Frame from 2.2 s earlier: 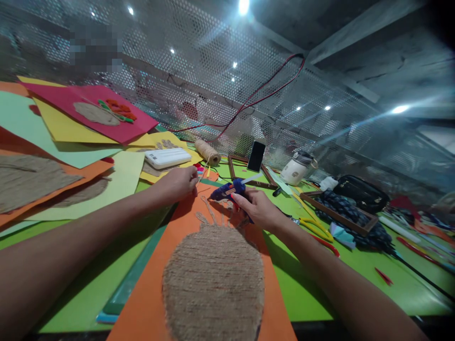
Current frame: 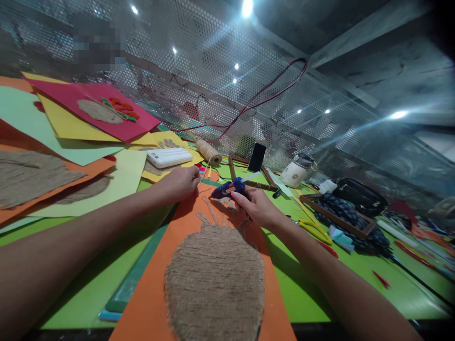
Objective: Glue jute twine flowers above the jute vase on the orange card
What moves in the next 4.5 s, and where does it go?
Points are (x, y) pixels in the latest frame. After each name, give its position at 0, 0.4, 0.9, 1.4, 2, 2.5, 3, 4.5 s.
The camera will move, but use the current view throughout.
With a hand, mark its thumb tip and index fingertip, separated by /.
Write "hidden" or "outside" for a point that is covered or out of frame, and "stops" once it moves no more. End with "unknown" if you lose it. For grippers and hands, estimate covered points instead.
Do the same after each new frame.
blue hot glue gun: (232, 188) (233, 190) (254, 175) (262, 182) (263, 184) (271, 183) stops
jute twine strand: (205, 174) (205, 175) (205, 174) (207, 179) (207, 173) (216, 182) (222, 193) (212, 193)
left hand: (198, 181)/(198, 185) (198, 180)/(197, 185) (200, 183)/(198, 187) (201, 182)/(198, 185) (202, 178)/(202, 181) (207, 187)/(209, 192) (217, 190)/(215, 196) (206, 194)/(210, 193)
right hand: (231, 193)/(234, 204) (234, 196)/(238, 207) (251, 181)/(251, 190) (264, 190)/(266, 181) (269, 193)/(267, 185) (245, 185)/(241, 186) (227, 199)/(226, 208) (218, 198)/(217, 200)

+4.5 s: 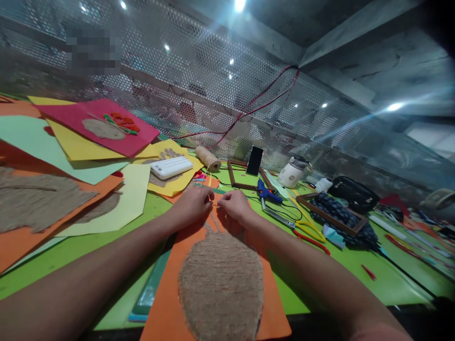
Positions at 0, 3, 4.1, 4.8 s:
jute twine strand: (214, 201) (217, 192) (218, 197) (216, 201)
left hand: (209, 203)/(212, 201) (220, 198)/(217, 196) (221, 201)/(216, 199) unknown
right hand: (220, 206)/(220, 208) (215, 193)/(219, 196) (216, 198)/(221, 201) (214, 201)/(219, 206)

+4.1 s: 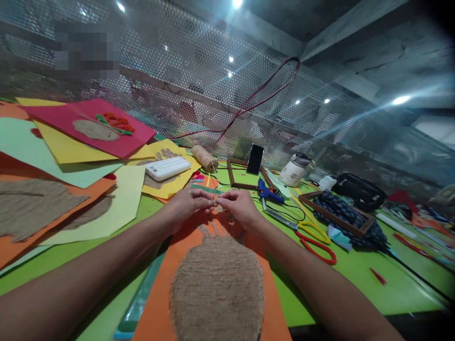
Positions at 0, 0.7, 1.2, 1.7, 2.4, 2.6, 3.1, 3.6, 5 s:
jute twine strand: (215, 199) (213, 203) (213, 204) (210, 201) (210, 202) (210, 202) (209, 202) (204, 196) (211, 208)
right hand: (213, 200)/(218, 203) (211, 203)/(216, 207) (209, 204)/(214, 209) (213, 204)/(212, 205) (216, 206)/(210, 207) (217, 204)/(212, 209) (216, 205)/(211, 209) (216, 204)/(211, 206) (214, 212)/(209, 215)

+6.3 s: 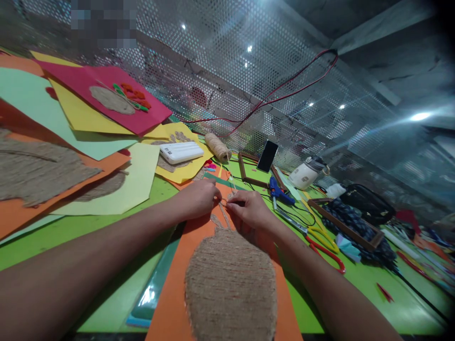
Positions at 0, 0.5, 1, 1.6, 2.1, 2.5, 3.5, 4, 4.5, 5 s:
left hand: (219, 199)/(219, 204) (221, 197)/(222, 195) (224, 208)/(225, 212) (217, 205)/(216, 214) (224, 203)/(219, 209) (222, 208)/(214, 211) (221, 207)/(215, 211) (221, 206)/(221, 203) (219, 204)/(220, 207) (221, 203)/(219, 207)
right hand: (230, 205)/(225, 210) (230, 204)/(225, 202) (228, 208)/(219, 193) (239, 206)/(232, 208) (245, 185)/(236, 183) (231, 196)/(227, 198) (226, 200)/(226, 206) (225, 201)/(225, 207) (233, 196)/(229, 198) (227, 201)/(223, 205)

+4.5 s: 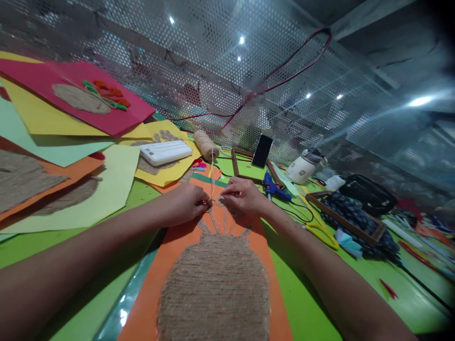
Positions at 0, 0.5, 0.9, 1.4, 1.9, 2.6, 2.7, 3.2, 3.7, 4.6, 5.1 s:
left hand: (207, 207)/(210, 210) (210, 205)/(209, 209) (209, 205)/(208, 209) (209, 205)/(207, 210) (201, 203)/(207, 205) (202, 205)/(206, 207) (202, 205)/(205, 207) (200, 202)/(202, 204) (210, 206)/(205, 213) (212, 211)/(210, 213) (204, 200)/(210, 197)
right hand: (223, 197)/(219, 199) (216, 203)/(212, 207) (218, 206)/(217, 214) (217, 206)/(214, 210) (218, 206)/(216, 214) (215, 210)/(212, 216) (215, 210)/(213, 218) (215, 209)/(212, 217) (214, 213)/(214, 217) (221, 194)/(217, 195) (226, 208)/(227, 217)

